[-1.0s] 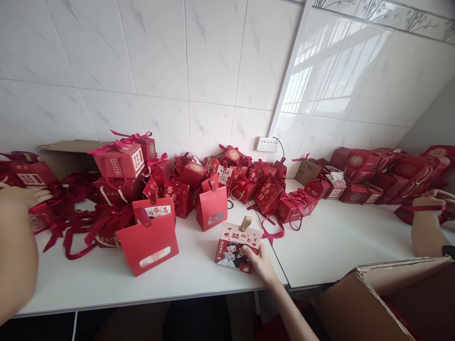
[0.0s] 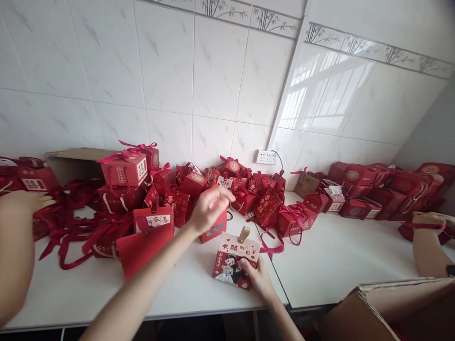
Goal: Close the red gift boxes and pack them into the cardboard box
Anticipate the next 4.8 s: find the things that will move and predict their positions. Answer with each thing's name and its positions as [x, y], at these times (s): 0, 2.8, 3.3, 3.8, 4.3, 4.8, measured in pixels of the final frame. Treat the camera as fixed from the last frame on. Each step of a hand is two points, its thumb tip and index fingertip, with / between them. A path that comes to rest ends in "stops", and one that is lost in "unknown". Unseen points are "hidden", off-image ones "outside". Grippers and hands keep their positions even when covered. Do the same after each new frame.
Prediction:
red gift box with cartoon couple and gold strap: [235, 261] [237, 258] [236, 257] [236, 258] [234, 246] [223, 242]
left hand: [229, 203]/[232, 205] [230, 244]/[233, 240] [230, 243]/[232, 240] [230, 243]/[233, 239] [231, 248]/[237, 231] [217, 225]/[216, 219]

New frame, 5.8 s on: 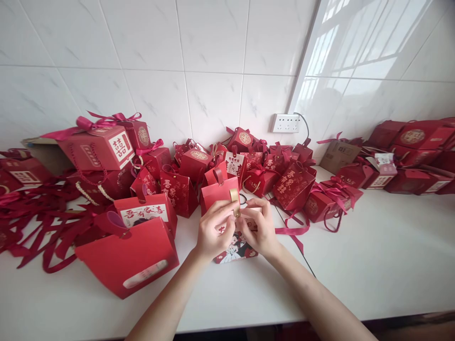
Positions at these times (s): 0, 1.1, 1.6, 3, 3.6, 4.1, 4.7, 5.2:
left hand: [232, 215]/[241, 203] [233, 214]/[240, 201] [235, 213]/[231, 206] [236, 212]/[236, 217] stops

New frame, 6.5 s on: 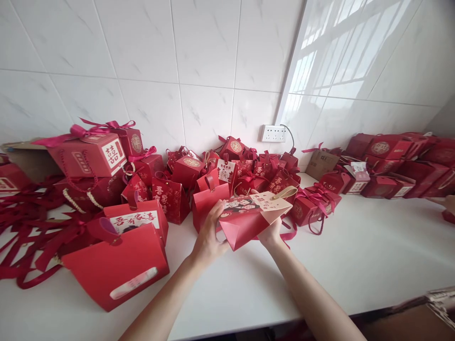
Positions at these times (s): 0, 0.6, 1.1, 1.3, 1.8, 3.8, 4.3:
red gift box with cartoon couple and gold strap: [250, 218] [251, 217] [241, 213] [233, 203] [235, 203] [234, 199] [240, 212]
left hand: [235, 233]/[222, 205] [230, 229]/[225, 211] [235, 230]/[217, 201] [227, 221]/[216, 203] [230, 227]/[215, 198] [230, 222]/[224, 199] [246, 243]/[243, 212]
right hand: [271, 199]/[253, 193] [276, 201]/[251, 197] [250, 208]/[242, 200] [246, 208]/[241, 199] [248, 208]/[248, 197] [258, 203]/[245, 194] [262, 202]/[249, 198]

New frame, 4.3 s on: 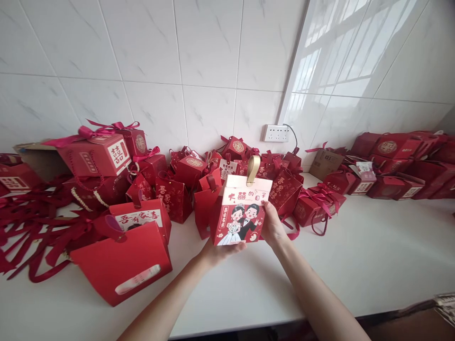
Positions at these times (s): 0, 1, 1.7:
left hand: [248, 242]/[245, 211] [240, 233]/[225, 203] [236, 230]/[224, 206]
right hand: [264, 202]/[251, 198] [250, 210]/[243, 207] [255, 205]/[247, 204]

